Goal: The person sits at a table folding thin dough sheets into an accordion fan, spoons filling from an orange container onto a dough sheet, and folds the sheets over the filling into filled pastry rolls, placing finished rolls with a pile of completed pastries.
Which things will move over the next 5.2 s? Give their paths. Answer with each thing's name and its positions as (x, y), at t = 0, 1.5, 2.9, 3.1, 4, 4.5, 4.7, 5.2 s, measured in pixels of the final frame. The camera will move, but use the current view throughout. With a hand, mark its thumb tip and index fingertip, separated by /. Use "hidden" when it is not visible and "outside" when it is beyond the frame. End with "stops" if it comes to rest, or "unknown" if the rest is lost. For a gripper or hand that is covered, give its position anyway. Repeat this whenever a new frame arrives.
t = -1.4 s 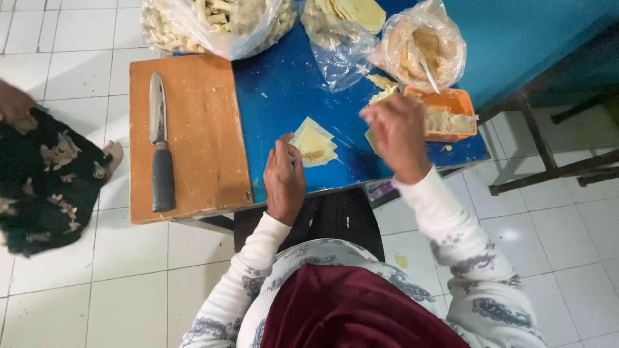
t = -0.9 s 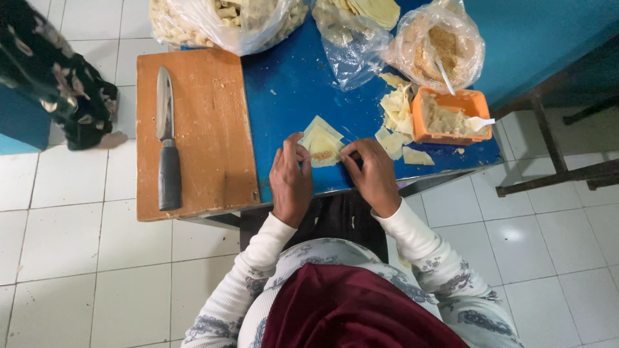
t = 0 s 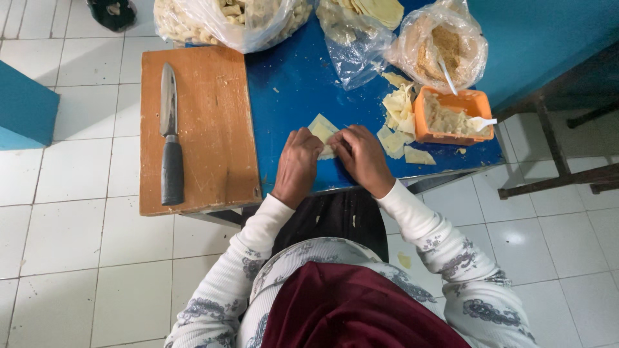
white plastic filling spoon: (447, 74) (447, 74) hidden (449, 84) (440, 65) (441, 76) (456, 56) (443, 61)
left hand: (319, 148)/(320, 150) (311, 147)/(307, 134) (317, 148)/(306, 134) (311, 147)/(302, 134) (300, 160)/(288, 151) stops
right hand: (334, 145)/(333, 142) (334, 147)/(324, 130) outside (430, 49)/(427, 51) (450, 85)/(455, 86) (454, 89)/(459, 87) (467, 65)/(469, 68) (454, 58)/(454, 63)

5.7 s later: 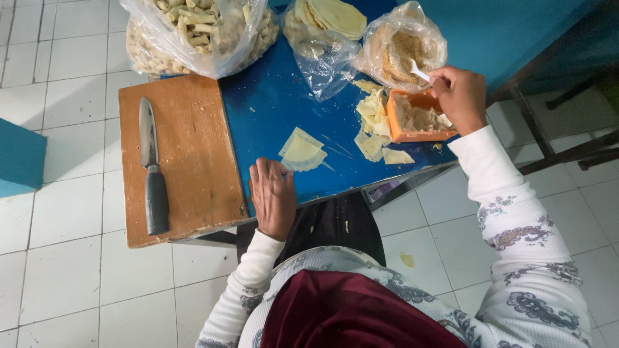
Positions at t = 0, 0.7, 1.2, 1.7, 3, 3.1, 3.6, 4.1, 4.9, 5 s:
white plastic filling spoon: (420, 72) (342, 121) (321, 152) (369, 114) (411, 67) stops
thin dough wrapper: (301, 149) (301, 149) (301, 149) (304, 147) (306, 146) (306, 146) (303, 143) (302, 145) (295, 140) (294, 138)
left hand: (292, 174)/(283, 172) (294, 169)/(281, 161) (292, 162)/(289, 164) (293, 161)/(291, 154) (303, 157)/(296, 140) (309, 163)/(299, 144) (301, 147)/(302, 149) (306, 153)/(305, 149) (292, 149)/(291, 140) (296, 149)/(291, 140)
right hand: (433, 79)/(430, 77) (369, 129)/(358, 126) (345, 154)/(337, 146) (399, 127)/(392, 118) (326, 160)/(318, 151) (325, 161)/(318, 154) (315, 144)/(314, 141) (312, 153)/(313, 145) (320, 148)/(306, 134) (320, 142)/(303, 127)

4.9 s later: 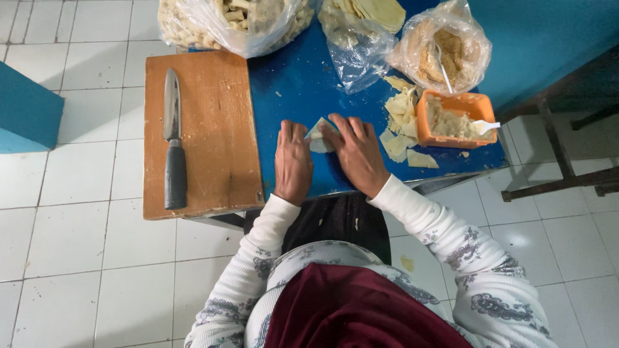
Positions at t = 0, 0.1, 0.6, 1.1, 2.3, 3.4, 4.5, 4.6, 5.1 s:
white plastic filling spoon: (444, 71) (444, 71) (444, 71) hidden (452, 78) (343, 158) (448, 64) stops
thin dough wrapper: (318, 135) (317, 132) (324, 122) hidden hidden hidden hidden hidden hidden
left hand: (307, 141)/(306, 133) (311, 142)/(306, 133) (318, 143)/(311, 135) (316, 139)/(315, 136) (302, 158)/(299, 150) (308, 156)/(305, 142) (316, 160)/(313, 145) (316, 160)/(314, 145) (318, 154)/(316, 153)
right hand: (334, 143)/(322, 127) (335, 138)/(320, 120) (329, 123)/(317, 101) outside (465, 86)/(464, 80) (373, 167)/(364, 159) (346, 170)/(344, 155) (338, 168)/(341, 149) (333, 151)/(334, 148)

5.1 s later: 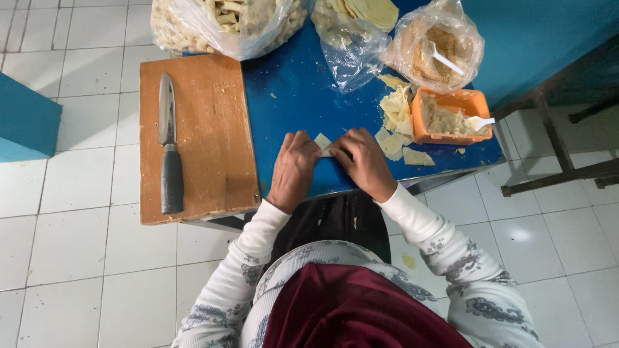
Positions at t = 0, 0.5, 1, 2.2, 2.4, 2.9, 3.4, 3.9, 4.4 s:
thin dough wrapper: (324, 149) (322, 150) (323, 144) (327, 125) (327, 118) hidden hidden hidden hidden
small clear plastic bag: (349, 54) (349, 54) (349, 54) (349, 54) (349, 54) (349, 54) (338, 42) (347, 33) (348, 89)
stack of cut dough sheets: hidden hidden hidden hidden hidden hidden (336, 28) (339, 20) (329, 77)
left hand: (318, 154)/(316, 153) (323, 157)/(318, 151) (319, 144)/(317, 144) (312, 154)/(312, 140) (315, 154)/(315, 140) (316, 157)/(316, 143) (316, 161)/(316, 147) (320, 165)/(318, 147) (308, 154)/(294, 124)
right hand: (332, 150)/(333, 148) (327, 155)/(328, 148) (331, 148)/(329, 142) (333, 132)/(324, 105) (333, 115)/(328, 103) (394, 38)/(383, 45) (346, 47)/(337, 41) (327, 24)/(334, 9) (338, 106)/(325, 91)

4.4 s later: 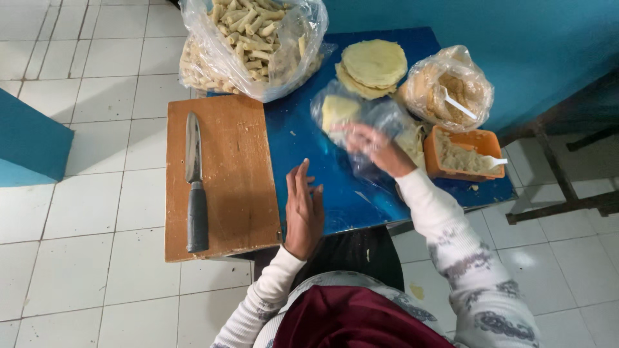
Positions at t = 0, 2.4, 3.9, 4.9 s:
small clear plastic bag: (363, 130) hidden (407, 34) (407, 34)
stack of cut dough sheets: (339, 114) (343, 158) (312, 165) (318, 186)
torn ragged dough sheet: hidden (326, 201) (231, 166) (231, 166)
left hand: (319, 187)/(307, 159) (311, 190)/(310, 166) (291, 167)/(313, 154) (310, 183)/(306, 162)

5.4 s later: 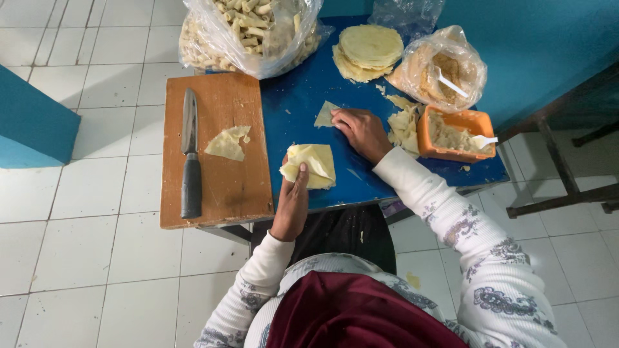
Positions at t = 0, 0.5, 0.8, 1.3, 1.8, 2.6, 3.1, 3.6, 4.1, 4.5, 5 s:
triangular dough sheet: hidden (319, 149) (348, 109) (331, 119) (330, 120) (330, 120) (330, 120) hidden hidden hidden hidden
triangular dough sheet: hidden hidden hidden hidden hidden (306, 164) (350, 119) (333, 126) stops
triangular dough sheet: hidden hidden hidden hidden hidden hidden hidden hidden (318, 162) (315, 167) (334, 148)
left hand: (302, 165)/(298, 148) (307, 161)/(304, 142) (305, 161)/(294, 142) (292, 163)/(294, 141) (272, 157)/(296, 140) (311, 171)/(302, 144) (298, 167)/(295, 143) (298, 169)/(294, 144) (302, 168)/(298, 145) (314, 166)/(305, 142) (307, 173)/(298, 144)
right hand: (334, 119)/(334, 115) (328, 148)/(327, 148) (357, 103)/(354, 102) (337, 134)/(334, 129) (304, 179)/(304, 164) (319, 168)/(316, 169) (355, 115)/(352, 115) (332, 142)/(329, 136) (326, 162)/(324, 162) (327, 167)/(329, 169) (347, 135)/(342, 137)

